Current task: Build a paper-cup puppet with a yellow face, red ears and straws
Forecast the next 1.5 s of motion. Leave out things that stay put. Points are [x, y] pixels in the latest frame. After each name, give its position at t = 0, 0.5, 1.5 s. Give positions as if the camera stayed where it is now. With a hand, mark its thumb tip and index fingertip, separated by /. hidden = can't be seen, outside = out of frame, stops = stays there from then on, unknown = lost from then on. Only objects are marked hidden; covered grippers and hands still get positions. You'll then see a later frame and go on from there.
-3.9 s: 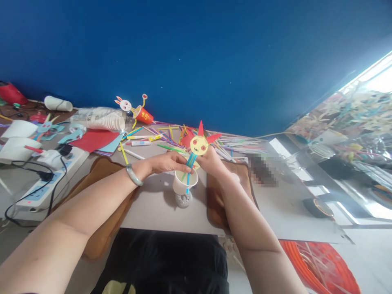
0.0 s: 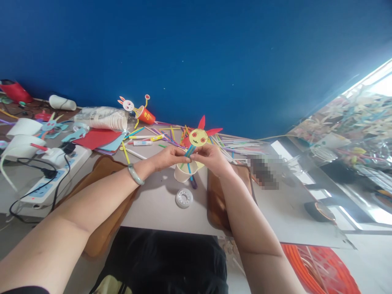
paper-cup puppet with yellow face and red ears: [190, 153] [188, 150] [185, 144]
left hand: [193, 161]/[187, 164] [192, 158]/[188, 161] [190, 151]/[189, 153]
right hand: [189, 155]/[191, 154] [193, 154]/[193, 150] [195, 147]/[198, 152]

